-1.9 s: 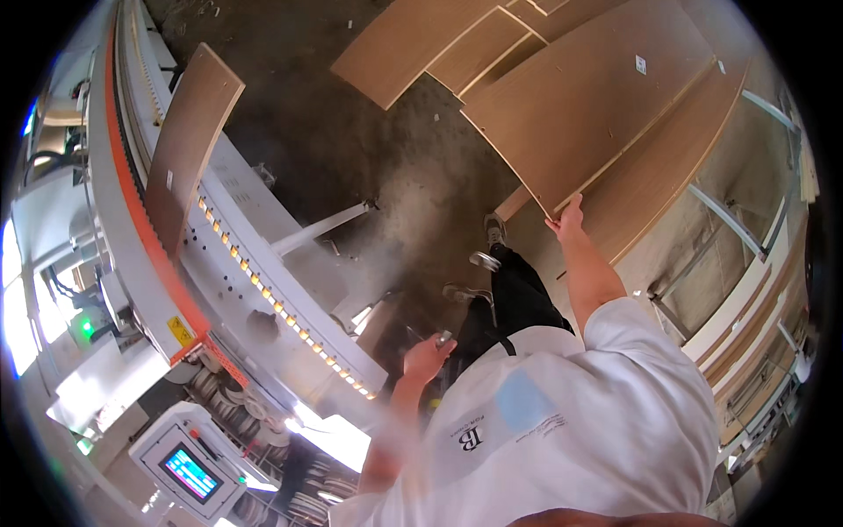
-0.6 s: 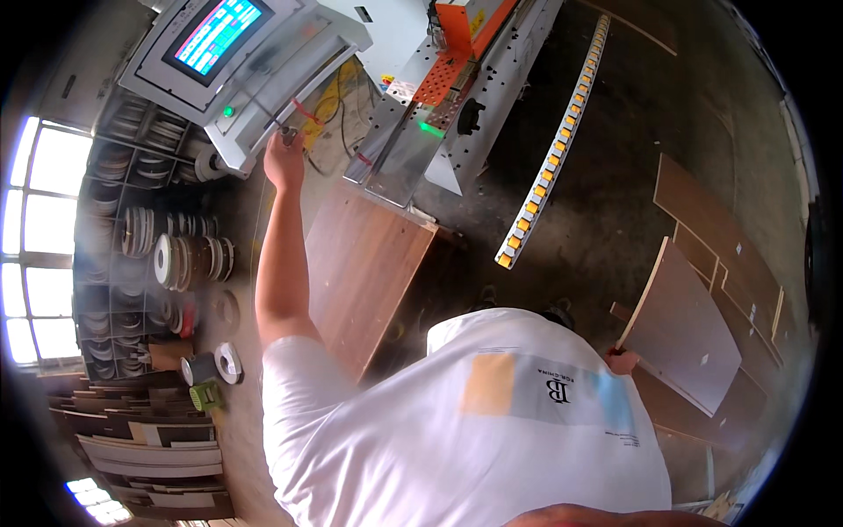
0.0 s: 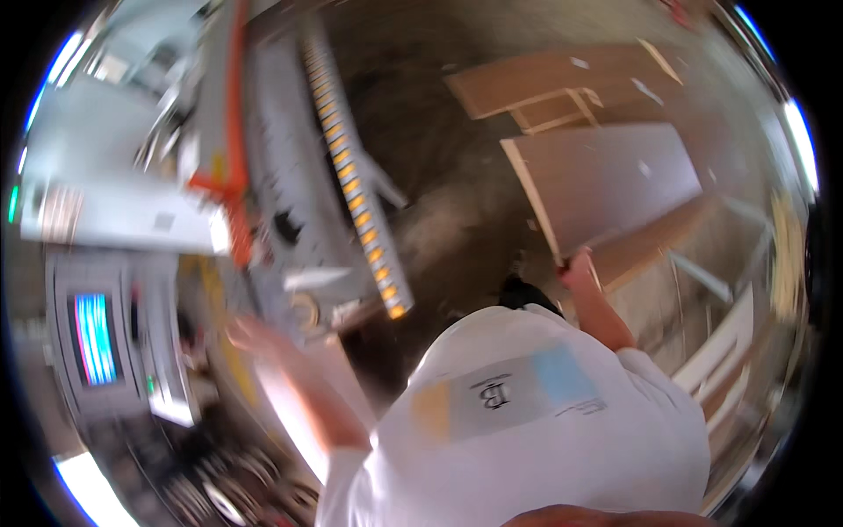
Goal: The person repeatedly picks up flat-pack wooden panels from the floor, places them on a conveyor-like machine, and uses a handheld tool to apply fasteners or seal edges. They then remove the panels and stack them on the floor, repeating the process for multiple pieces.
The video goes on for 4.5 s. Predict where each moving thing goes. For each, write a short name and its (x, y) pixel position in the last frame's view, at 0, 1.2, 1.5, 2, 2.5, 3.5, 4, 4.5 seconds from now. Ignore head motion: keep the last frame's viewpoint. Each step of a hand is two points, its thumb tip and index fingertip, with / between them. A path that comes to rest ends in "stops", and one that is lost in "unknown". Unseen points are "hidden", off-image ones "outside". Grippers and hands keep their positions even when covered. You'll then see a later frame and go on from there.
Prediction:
wide brown wooden panel: (609, 184) (554, 184) (524, 187) (450, 191) (406, 203) (402, 128) outside outside
left hand: (241, 310)/(238, 311) (420, 217)/(415, 226) (357, 246)/(369, 265) (300, 290)/(285, 296) (309, 280)/(290, 275) (282, 220)/(275, 215) (451, 215)/(451, 211) (504, 199)/(502, 197)
right hand: (584, 248)/(568, 251) (629, 211)/(616, 210) (615, 198)/(604, 196) (579, 190)/(566, 189) (526, 202)/(521, 218) (480, 153)/(477, 162) (549, 265)/(551, 267) (574, 281)/(571, 285)

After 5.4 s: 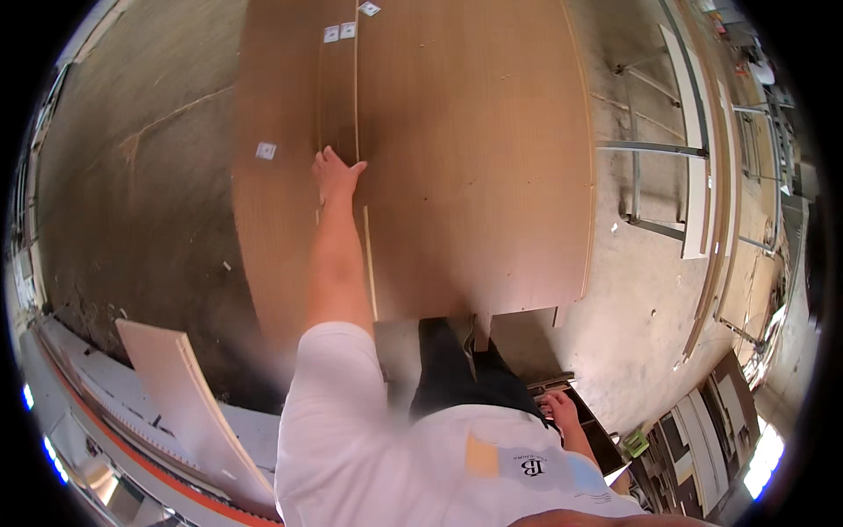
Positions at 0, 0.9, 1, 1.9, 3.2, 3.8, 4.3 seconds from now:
pair of narrow brown wooden strips: (340, 34) (419, 157) (443, 169) (609, 343) (699, 314) (734, 253) (728, 208)
left hand: (362, 164)/(329, 148) (443, 300)/(400, 284) (464, 312)/(419, 298) (571, 308)/(574, 304) (700, 282)/(694, 283) (710, 253)/(704, 251) (644, 321)/(638, 320)
right hand: (547, 397)/(547, 395) (506, 336)/(507, 329) (496, 327)/(496, 318) (602, 434)/(606, 422) (654, 387)/(656, 382) (702, 315)/(705, 310) (702, 275)/(705, 268)

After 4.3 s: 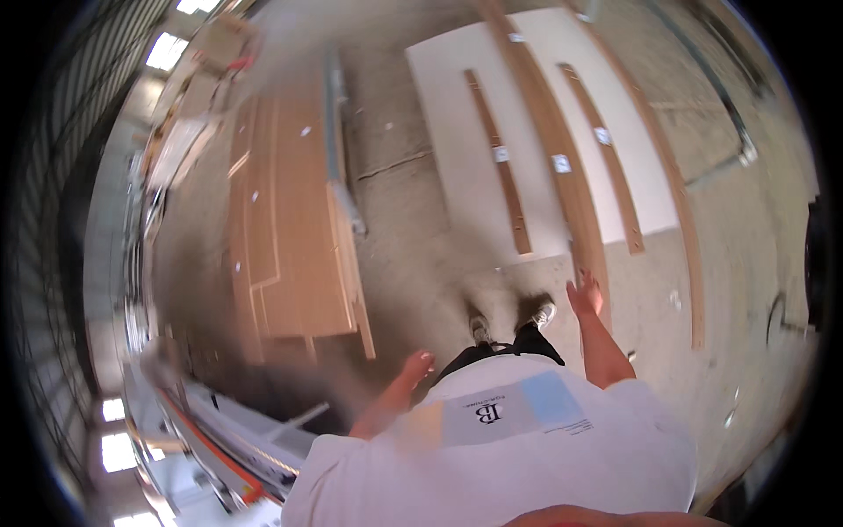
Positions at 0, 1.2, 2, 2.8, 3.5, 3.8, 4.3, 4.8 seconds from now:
long brown wooden panel: (263, 184) (263, 184) (263, 184) (263, 184) (281, 201) (281, 206) (273, 240) (281, 243)
left hand: (434, 356)/(434, 355) (378, 423)/(382, 420) (316, 398)/(320, 397) (263, 311)/(264, 307) (264, 284)/(261, 280) (265, 291)/(264, 288) (284, 344)/(278, 342) (303, 332)/(308, 335)
right hand: (569, 285)/(583, 271) (426, 323)/(425, 322) (330, 330)/(337, 331) (290, 277)/(291, 256) (293, 273)/(302, 259) (294, 277)/(305, 269) (302, 335)/(310, 332) (338, 349)/(347, 344)

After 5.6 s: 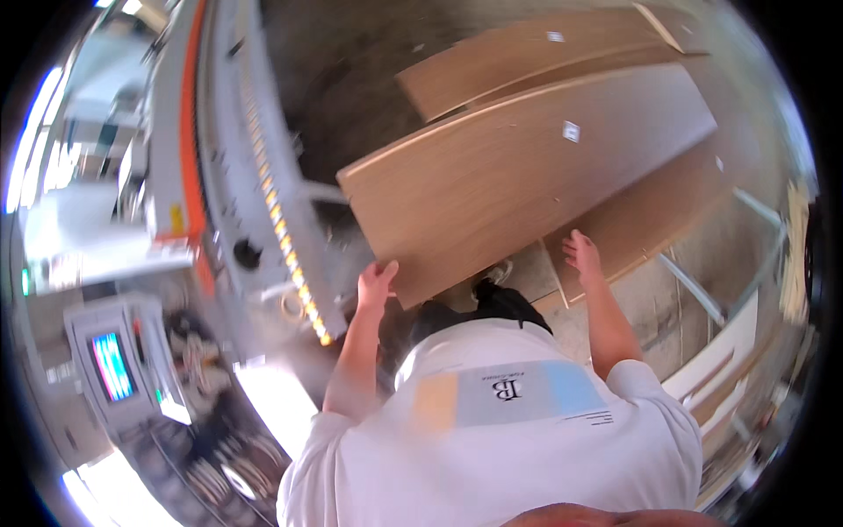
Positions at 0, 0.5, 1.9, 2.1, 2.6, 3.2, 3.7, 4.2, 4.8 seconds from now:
air blow gun with long nozzle: hidden (183, 370) (194, 368) (191, 372) (203, 380) (228, 423) (245, 403) (389, 348) (450, 329)
long brown wooden panel: (540, 165) (358, 262) (397, 224) (400, 220) (393, 221) (392, 227) (398, 243) (463, 228) (470, 219)
left hand: (396, 264)/(395, 267) (287, 327)/(288, 326) (205, 348)/(202, 355) (202, 353)/(203, 357) (220, 361)/(216, 358) (255, 413)/(250, 414) (274, 394)/(266, 394) (393, 343)/(381, 339) (454, 329)/(438, 326)
right hand: (575, 234)/(570, 237) (472, 259)/(469, 265) (449, 279)/(469, 276) (452, 280)/(471, 276) (446, 278)/(459, 282) (444, 279)/(456, 285) (442, 297)/(447, 295) (534, 253)/(533, 269) (557, 237)/(554, 240)

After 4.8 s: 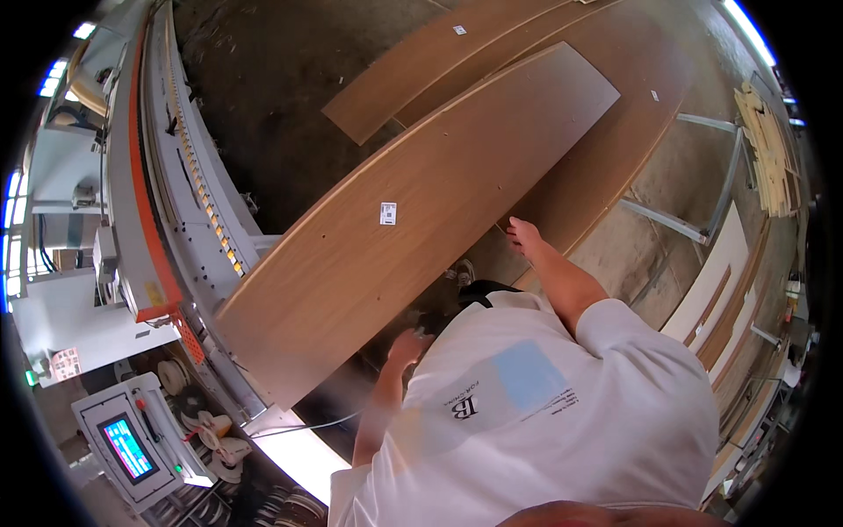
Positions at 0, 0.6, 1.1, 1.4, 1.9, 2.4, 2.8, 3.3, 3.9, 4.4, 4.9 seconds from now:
air blow gun with long nozzle: (423, 333) (384, 366) (355, 463) (283, 475) (195, 447) (190, 431) stops
long brown wooden panel: (415, 224) (415, 220) (410, 223) (400, 222) (399, 220) (424, 219) (400, 235) (393, 237) (350, 246) (342, 245) (321, 212)
left hand: (433, 334)/(418, 336) (405, 356)/(406, 361) (367, 446)/(375, 448) (300, 465)/(297, 470) (203, 434)/(203, 437) (228, 404)/(219, 411) (325, 343)/(303, 341) (319, 342)/(299, 340) (268, 349)/(253, 348) (255, 354)/(241, 353) (236, 327)/(223, 326)
right hand: (508, 217)/(508, 221) (486, 209)/(485, 217) (492, 199)/(490, 209) (490, 197)/(490, 217) (487, 243)/(491, 255) (530, 213)/(526, 228) (540, 182)/(531, 189) (544, 182)/(547, 178) (505, 172)/(495, 194) (490, 167)/(482, 186) (445, 141)/(438, 150)

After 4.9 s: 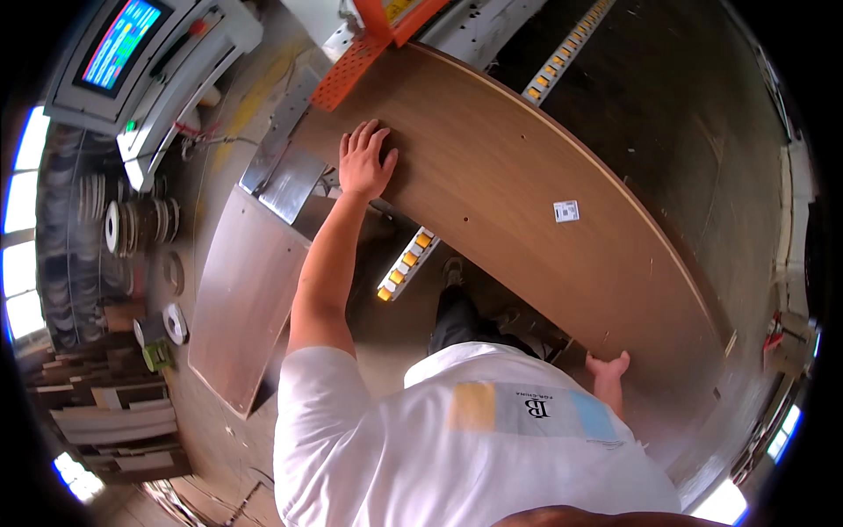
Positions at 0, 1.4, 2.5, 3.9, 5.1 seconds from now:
long brown wooden panel: (547, 217) (635, 128) (635, 128) (635, 128) hidden
long brown wooden panel: hidden (632, 350) (652, 362) (661, 311) (601, 292)
left hand: (393, 151)/(386, 129) (526, 310)/(514, 311) (543, 335)/(538, 335) (554, 288)/(548, 280) (520, 294)/(527, 307)
right hand: (624, 346)/(614, 334) (501, 402)/(496, 400) (464, 427)/(455, 424) (500, 421)/(496, 419) (557, 376)/(553, 375)

